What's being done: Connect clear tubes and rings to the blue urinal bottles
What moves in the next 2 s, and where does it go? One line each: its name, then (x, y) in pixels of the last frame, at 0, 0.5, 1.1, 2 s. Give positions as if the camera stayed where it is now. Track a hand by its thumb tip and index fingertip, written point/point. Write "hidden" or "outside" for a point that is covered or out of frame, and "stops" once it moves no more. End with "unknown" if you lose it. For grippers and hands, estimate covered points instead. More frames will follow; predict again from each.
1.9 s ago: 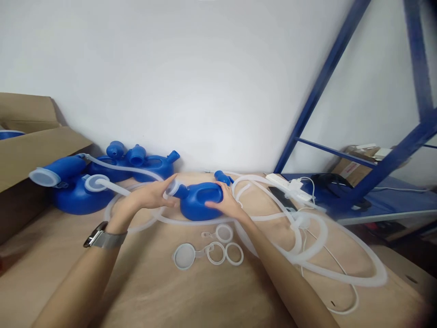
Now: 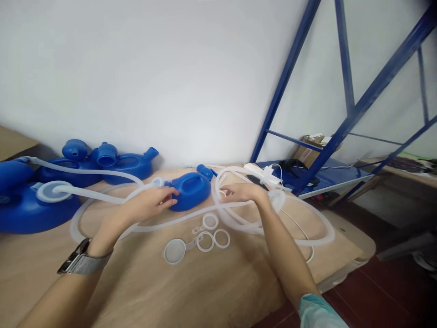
long clear tube: (181, 219) (202, 211) (207, 209) (208, 204)
left hand: (175, 198)/(177, 196) (181, 220)/(191, 208) (184, 216)/(197, 206) (180, 215)/(190, 205)
right hand: (219, 203)/(219, 190) (271, 189)/(273, 181) (246, 199)/(229, 176) (285, 142)/(286, 141)

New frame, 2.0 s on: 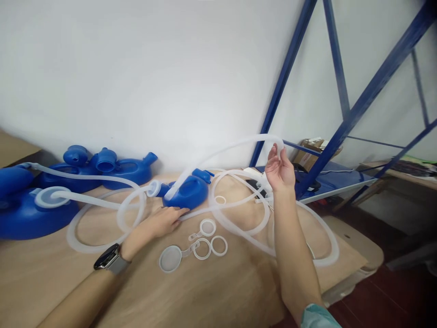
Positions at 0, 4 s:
long clear tube: (205, 210) (27, 168)
left hand: (177, 221)/(188, 211) outside
right hand: (281, 147)/(282, 146) (196, 199)/(198, 179)

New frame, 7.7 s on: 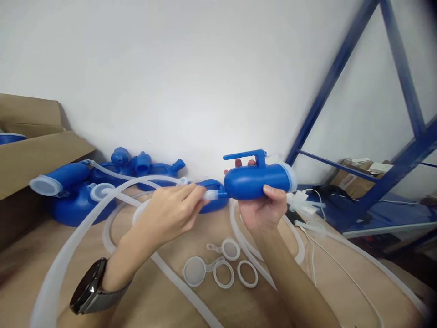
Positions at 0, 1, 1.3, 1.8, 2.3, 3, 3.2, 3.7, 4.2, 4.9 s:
long clear tube: (82, 228) (86, 213) (77, 220) (77, 219) (72, 223) (83, 218) (84, 217) (81, 220) (70, 228) (68, 226)
blue funnel with handle and lid: (258, 180) (285, 208) (272, 199) (281, 185) (283, 185) (281, 187) (284, 188) (272, 193) (269, 181) (247, 181)
left hand: (203, 197)/(199, 201) (220, 219)/(214, 231) (213, 212)/(214, 220) (218, 205)/(204, 203) (222, 195)/(228, 211) (219, 198)/(218, 223) (223, 201)/(214, 223) (233, 212)/(214, 234) (232, 209)/(223, 229) (203, 198)/(203, 188)
right hand: (262, 183)/(260, 163) (298, 231)/(273, 179) (281, 210)/(278, 180) (285, 195)/(296, 167) (287, 196)/(301, 167) (287, 198)/(296, 170) (290, 198)/(295, 168) (280, 209)/(279, 169) (275, 187)/(282, 155) (287, 173)/(275, 148)

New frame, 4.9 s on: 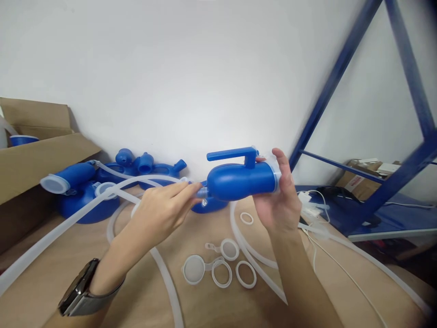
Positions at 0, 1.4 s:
long clear tube: (72, 219) (92, 209)
blue funnel with handle and lid: (242, 179) (210, 172)
left hand: (199, 196)/(200, 187) (209, 174)/(209, 188)
right hand: (278, 172)/(270, 148) (211, 201)/(214, 188)

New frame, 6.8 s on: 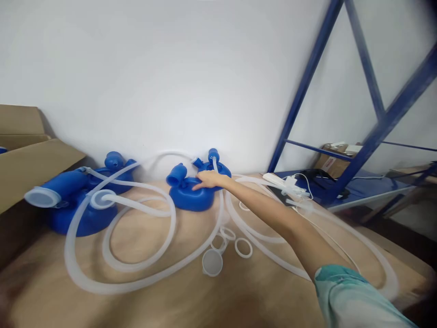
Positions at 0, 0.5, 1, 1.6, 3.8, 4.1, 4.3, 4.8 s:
blue urinal bottle: (193, 196) (205, 204) stops
blue funnel with handle: (178, 175) (186, 187) (186, 187) (184, 185) (201, 243) (204, 223) (201, 202) (194, 188)
small white ring: (244, 206) (244, 206) (247, 199) (199, 185) hidden hidden (220, 216) (193, 199)
right hand: (192, 189)/(199, 184) (236, 183)/(231, 178) (245, 190)/(244, 192) (201, 195)/(192, 188) unknown

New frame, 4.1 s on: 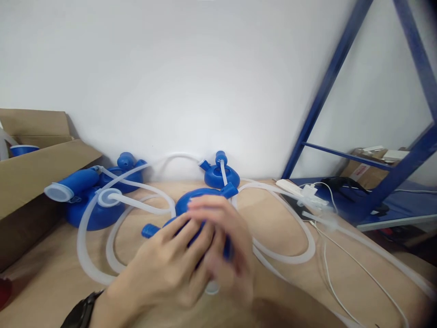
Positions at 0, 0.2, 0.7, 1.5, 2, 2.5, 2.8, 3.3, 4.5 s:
blue urinal bottle: (202, 200) (202, 200) (202, 200) (202, 200) (202, 200) (203, 214) (202, 216) (200, 215) (200, 205)
blue funnel with handle: (191, 237) (194, 211) (195, 193) (192, 188) (187, 191) stops
small white ring: hidden (215, 227) (194, 204) (193, 198) (189, 200) hidden hidden hidden hidden
small white ring: hidden hidden hidden hidden (246, 224) (236, 192) (235, 196) (236, 201) hidden
left hand: (210, 248)/(217, 234) (210, 222)/(214, 208) (185, 204)/(201, 195) (180, 204)/(182, 168) (199, 209)/(193, 185) (191, 203)/(190, 196) (189, 205)/(188, 200) (181, 205)/(191, 196) (183, 205)/(189, 203)
right hand: (206, 235)/(191, 206) (208, 191)/(197, 179) (208, 203)/(205, 188) (237, 259)/(235, 250) (247, 227)/(251, 229) (234, 197)/(228, 186) (234, 202)/(228, 191) (241, 180)/(226, 178) (218, 213)/(208, 203)

